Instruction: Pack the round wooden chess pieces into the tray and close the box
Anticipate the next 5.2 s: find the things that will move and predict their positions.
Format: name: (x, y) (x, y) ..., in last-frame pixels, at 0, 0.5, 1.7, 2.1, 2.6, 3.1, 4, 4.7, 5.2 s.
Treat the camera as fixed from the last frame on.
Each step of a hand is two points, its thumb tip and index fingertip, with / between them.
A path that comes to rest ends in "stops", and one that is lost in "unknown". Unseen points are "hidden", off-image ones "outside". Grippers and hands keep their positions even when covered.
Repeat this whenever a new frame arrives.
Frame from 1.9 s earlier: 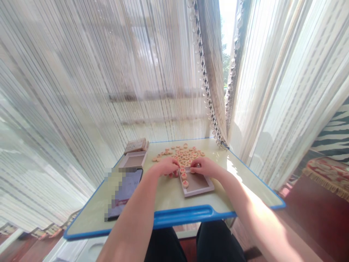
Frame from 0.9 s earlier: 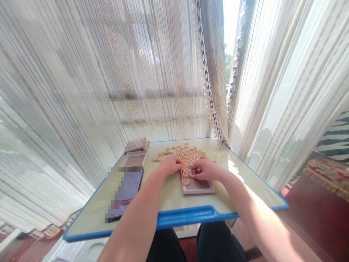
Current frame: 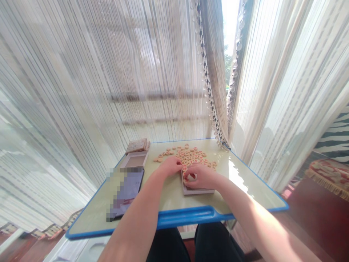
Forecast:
left hand: (180, 168)/(181, 170) (180, 168)/(181, 170) (181, 158)/(186, 152) (182, 158)/(189, 154) (182, 159)/(188, 157) (183, 162)/(187, 163) (182, 167)/(182, 171) (182, 166)/(181, 169) (181, 165)/(180, 167)
right hand: (187, 184)/(185, 181) (187, 185)/(185, 180) (203, 158)/(200, 158) (198, 155)/(198, 161) (201, 157)/(200, 161) (199, 160)/(200, 159) (199, 169)/(196, 168) (198, 167)/(195, 165) (195, 171)/(194, 168)

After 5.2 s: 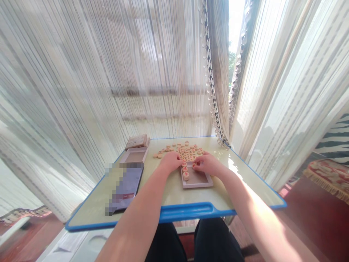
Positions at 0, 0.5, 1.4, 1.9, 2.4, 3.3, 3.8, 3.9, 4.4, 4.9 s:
round wooden chess piece: (194, 166) (194, 173) (189, 183) (186, 183) stops
left hand: (180, 162)/(180, 164) (181, 161)/(179, 165) (181, 162)/(179, 165) (181, 162)/(179, 164) (181, 162)/(179, 164) (180, 161)/(178, 166) (179, 158)/(177, 163) (179, 157)/(178, 162) (177, 155)/(180, 150) (174, 156)/(176, 149)
right hand: (194, 168)/(193, 165) (195, 176)/(196, 174) (195, 184)/(191, 181) (192, 184)/(193, 182) (192, 181)/(192, 177) (201, 159)/(197, 158) (209, 156)/(204, 154) (210, 158)/(206, 155) (212, 158)/(209, 154) (206, 155)/(203, 154)

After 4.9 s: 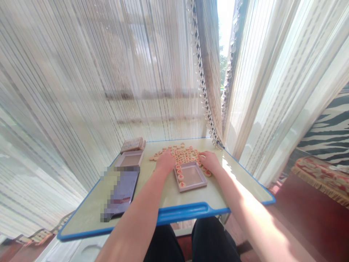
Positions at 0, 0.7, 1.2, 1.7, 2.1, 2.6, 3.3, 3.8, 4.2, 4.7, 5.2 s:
left hand: (171, 158)/(172, 151) (172, 156)/(174, 154) (180, 156)/(182, 153) (167, 159)/(172, 154) (167, 159)/(172, 156) (165, 161)/(171, 157) (171, 158)/(176, 156) (176, 156)/(180, 154) (171, 156)/(175, 155) (172, 157)/(175, 156) (168, 159)/(173, 153)
right hand: (202, 156)/(198, 155) (202, 156)/(201, 155) (196, 154)/(197, 155) (205, 156)/(201, 156) (204, 159)/(198, 157) (204, 161)/(201, 157) (204, 167)/(202, 165) (203, 157)/(201, 156) (195, 162)/(192, 163) (198, 162)/(194, 164) (199, 157)/(196, 158)

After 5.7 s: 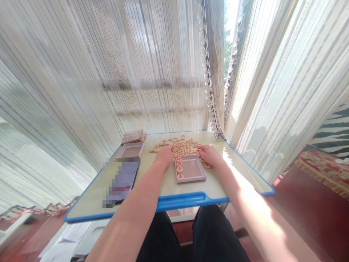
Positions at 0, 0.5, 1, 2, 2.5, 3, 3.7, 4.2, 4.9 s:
left hand: (170, 151)/(174, 148) (170, 147)/(173, 144) (171, 149)/(174, 143) (186, 138)/(185, 135) (190, 137)/(190, 137) (188, 141)/(189, 143) (189, 141)/(189, 142) (191, 142)/(191, 142) (184, 138)/(187, 138)
right hand: (201, 152)/(197, 149) (200, 151)/(197, 149) (200, 151)/(197, 149) (202, 146)/(202, 141) (201, 144)/(202, 146) (196, 139)/(193, 138) (197, 139)/(198, 145) (200, 140)/(197, 141) (202, 142)/(202, 143)

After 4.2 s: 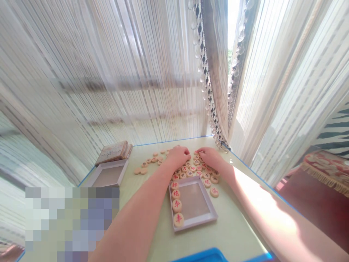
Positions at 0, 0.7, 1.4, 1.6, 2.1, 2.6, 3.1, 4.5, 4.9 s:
left hand: (190, 156)/(189, 155) (181, 151)/(185, 149) (181, 152)/(183, 153) (182, 153)/(183, 154) (184, 157)/(182, 157) (181, 156)/(183, 155) (179, 154)/(182, 151) (185, 153)/(186, 153) (191, 149)/(191, 149)
right hand: (201, 152)/(197, 152) (204, 154)/(203, 155) (192, 158)/(191, 158) (192, 157)/(191, 156) (193, 158)/(196, 159) (197, 150)/(197, 154) (204, 147)/(202, 151) (207, 168)/(212, 171) (206, 166)/(209, 165)

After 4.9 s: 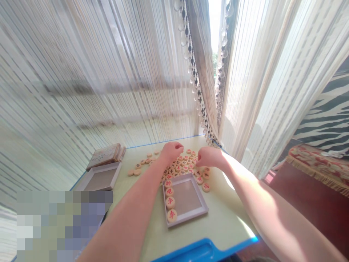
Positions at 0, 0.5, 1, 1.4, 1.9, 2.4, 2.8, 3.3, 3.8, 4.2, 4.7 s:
round wooden chess piece: (181, 149) (192, 154) (190, 149) (188, 148) (181, 150) (174, 160) (176, 168) (176, 215) (170, 221) stops
left hand: (183, 149)/(184, 149) (190, 157)/(191, 155) (188, 151)/(188, 150) (188, 150)/(189, 148) (180, 153)/(180, 148) (174, 164)/(177, 159) (160, 173)/(168, 167) (157, 206)/(165, 191) (162, 224)/(168, 219) (166, 227)/(171, 225) (164, 228)/(172, 225)
right hand: (198, 164)/(201, 163) (193, 157)/(194, 157) (190, 153)/(190, 151) (189, 151)/(189, 150) (181, 153)/(180, 151) (177, 167)/(174, 164) (177, 172)/(176, 168) (180, 221)/(176, 214) (175, 229)/(172, 222) (174, 226)/(169, 223) (177, 223)/(173, 223)

